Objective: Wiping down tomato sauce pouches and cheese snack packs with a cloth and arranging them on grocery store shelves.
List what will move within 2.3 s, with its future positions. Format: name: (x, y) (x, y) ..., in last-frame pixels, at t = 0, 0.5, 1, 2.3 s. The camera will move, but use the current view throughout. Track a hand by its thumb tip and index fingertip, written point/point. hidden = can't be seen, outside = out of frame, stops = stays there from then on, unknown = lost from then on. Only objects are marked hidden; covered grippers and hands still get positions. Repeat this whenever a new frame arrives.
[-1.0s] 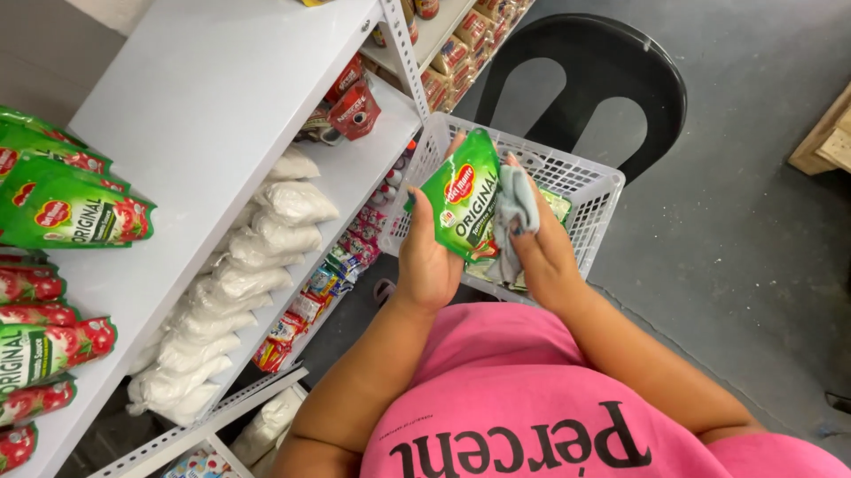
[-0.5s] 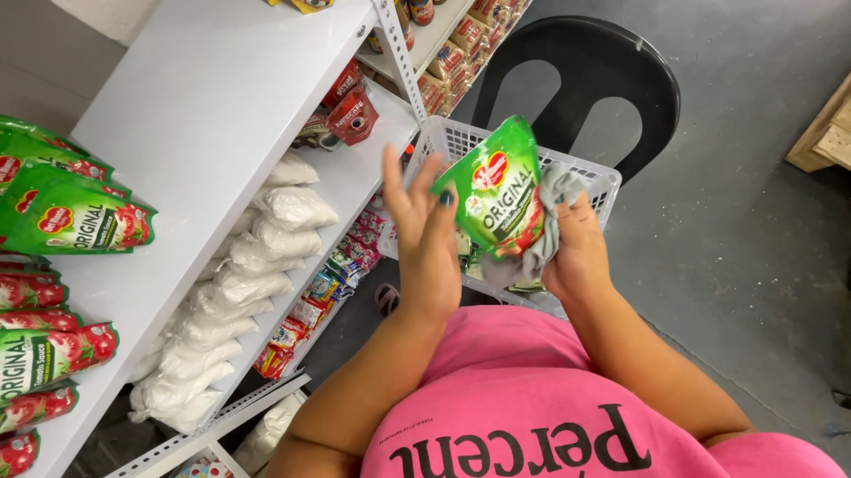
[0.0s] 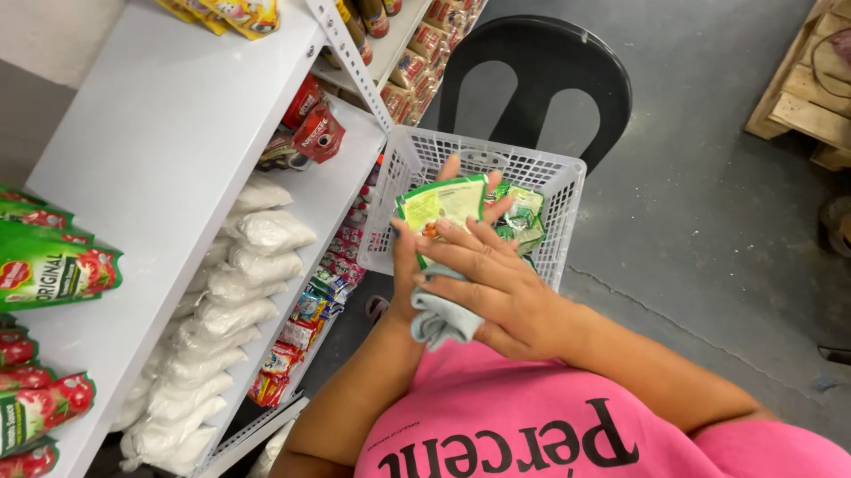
green Del Monte tomato sauce pouch: (443, 216) (474, 227) (434, 241) (65, 185)
gray cloth: (443, 313) (459, 284) (459, 285) (158, 205)
left hand: (394, 219)/(450, 159) (406, 200)/(501, 176) (366, 207)/(440, 164) (136, 238)/(83, 223)
right hand: (458, 322)/(424, 282) (471, 315)/(436, 271) (460, 304)/(424, 288) (92, 167)/(87, 163)

